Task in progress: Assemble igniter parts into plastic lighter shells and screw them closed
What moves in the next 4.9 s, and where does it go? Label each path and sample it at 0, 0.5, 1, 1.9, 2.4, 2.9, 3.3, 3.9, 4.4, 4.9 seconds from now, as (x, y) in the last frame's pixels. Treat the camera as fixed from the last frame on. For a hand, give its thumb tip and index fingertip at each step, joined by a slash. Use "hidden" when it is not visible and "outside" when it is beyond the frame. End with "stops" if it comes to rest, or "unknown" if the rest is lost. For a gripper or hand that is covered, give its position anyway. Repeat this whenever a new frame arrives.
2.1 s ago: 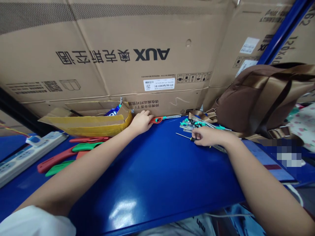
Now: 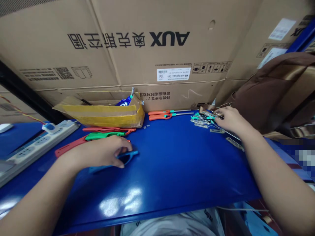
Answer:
blue lighter shell half: (118, 158) (183, 146) (173, 147) (162, 140) stops
blue lighter shell half: (118, 161) (183, 149) (173, 150) (181, 157) (173, 149) (172, 148) (173, 149) (171, 148) (167, 148) (163, 149)
metal nozzle tube with wires: hidden hidden hidden hidden hidden hidden (230, 128) (216, 117) (216, 114) (189, 128)
left hand: (126, 164)/(134, 154) (164, 160)/(165, 142) (165, 157)/(167, 147) (168, 171)/(178, 157) (162, 156)/(168, 148) (162, 156)/(166, 148) (161, 155)/(168, 148) (158, 155)/(166, 151) (155, 153)/(160, 150) (155, 150)/(158, 146)
right hand: (215, 119)/(214, 114) (190, 157)/(186, 144) (178, 152)/(177, 144) (198, 129)/(195, 127) (214, 126)/(212, 122) (230, 130)/(224, 129) (231, 134)/(227, 132) (211, 114)/(212, 114) (210, 104)/(208, 107) (187, 123)/(183, 130)

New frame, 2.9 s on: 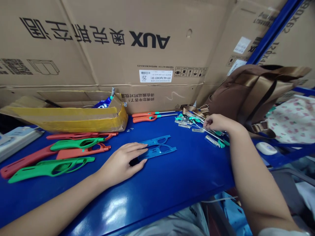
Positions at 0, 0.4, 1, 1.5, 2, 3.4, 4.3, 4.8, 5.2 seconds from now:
blue lighter shell half: (157, 151) (157, 152) (155, 151) (151, 151) (147, 154) stops
metal nozzle tube with wires: hidden (208, 128) (196, 118) (196, 116) (173, 130) (169, 146) (168, 149) (168, 152) (167, 154)
left hand: (146, 160)/(150, 151) (146, 159)/(152, 152) (142, 159)/(151, 154) (138, 159)/(144, 154) (139, 155)/(142, 151) (142, 152)/(146, 149) (143, 154)/(148, 151) stops
right hand: (208, 129)/(204, 129) (210, 133)/(206, 131) (192, 115)/(193, 115) (190, 107)/(189, 109) (170, 125)/(167, 132) (163, 149)/(166, 149) (166, 153)/(161, 156) (167, 154)/(165, 158) (168, 154)/(169, 160)

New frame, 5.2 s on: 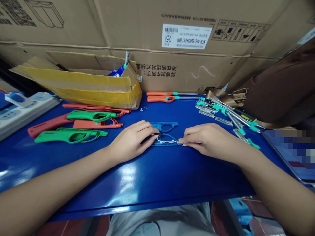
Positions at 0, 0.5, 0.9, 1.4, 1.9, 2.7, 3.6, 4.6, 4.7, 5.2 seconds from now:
left hand: (157, 137)/(161, 135) (156, 141)/(161, 137) (157, 150)/(162, 137) (158, 148)/(162, 136) (160, 148)/(164, 137) (158, 140)/(164, 136) (158, 141)/(164, 138) (162, 148)/(171, 134) (162, 149)/(170, 135) (163, 149)/(170, 137)
right hand: (185, 142)/(185, 148) (189, 140)/(189, 146) (188, 139)/(189, 145) (188, 140)/(189, 147) (182, 142)/(185, 144) (177, 141)/(176, 142) (177, 145)/(176, 144) (174, 140)/(168, 140) (174, 140)/(168, 141) (172, 142)/(166, 144)

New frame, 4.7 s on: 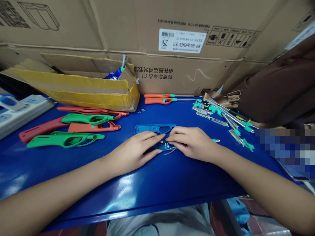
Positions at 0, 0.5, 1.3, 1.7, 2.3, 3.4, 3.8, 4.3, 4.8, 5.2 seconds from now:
metal nozzle tube with wires: (177, 144) (177, 144) (186, 139) (182, 140) (184, 141) (190, 141) stops
left hand: (160, 151)/(168, 137) (161, 152)/(167, 139) (155, 146)/(162, 139) (154, 144)/(160, 139) (156, 146)/(162, 141) (155, 147)/(163, 142) (155, 149)/(162, 148) (155, 149)/(162, 149) (154, 148)/(161, 147) (154, 147)/(162, 146)
right hand: (172, 142)/(166, 143) (170, 144)/(164, 147) (190, 140)/(184, 143) (189, 141)/(184, 144) (178, 146)/(174, 142) (218, 112)/(215, 109) (216, 113)/(214, 107) (212, 108)/(214, 108) (206, 117)/(200, 107) (205, 118)/(200, 111)

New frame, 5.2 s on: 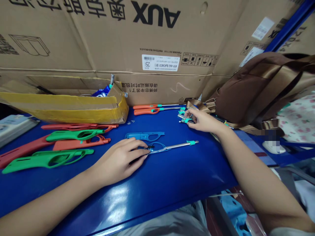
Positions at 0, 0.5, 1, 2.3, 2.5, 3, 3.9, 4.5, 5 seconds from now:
blue lighter shell half: (150, 148) (150, 148) (150, 148) (143, 153) (143, 153) (145, 155) (147, 153) (145, 153) (148, 150)
metal nozzle tube with wires: (176, 146) (176, 146) (176, 146) hidden hidden (166, 149) (165, 149) (170, 147) (168, 148)
teal plastic trigger: hidden hidden (193, 115) (156, 146) (157, 148) (155, 158) (155, 152) (156, 151) (157, 147)
left hand: (145, 156)/(152, 154) (145, 155)/(152, 154) (144, 156)/(151, 154) (152, 154)/(155, 152) (152, 153)/(154, 153) (151, 156)/(155, 152) (153, 159)/(153, 158) (151, 154)/(149, 155) (147, 152)/(148, 147)
right hand: (189, 124)/(185, 118) (190, 120)/(187, 117) (190, 117)/(190, 114) (158, 148)/(162, 143) (156, 153)/(158, 146) (158, 157)/(156, 152) (161, 148)/(161, 150) (163, 154)/(159, 153) (164, 147)/(163, 149)

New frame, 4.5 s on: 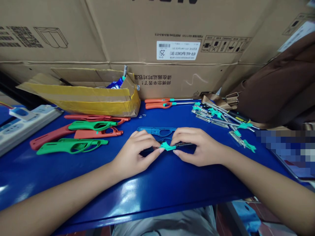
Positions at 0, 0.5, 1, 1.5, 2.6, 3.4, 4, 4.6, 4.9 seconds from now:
metal nozzle tube with wires: (183, 144) (180, 144) (177, 146) (176, 149) (173, 150) stops
left hand: (163, 150)/(161, 151) (158, 147)/(159, 142) (159, 150)/(161, 144) (161, 153)/(163, 146) (160, 154)/(162, 146) (160, 153)/(163, 146) (160, 154)/(165, 144) (160, 154)/(161, 146) (159, 153)/(162, 144)
right hand: (176, 152)/(172, 149) (176, 144)/(175, 146) (175, 143)/(173, 146) (174, 147)/(173, 152) stops

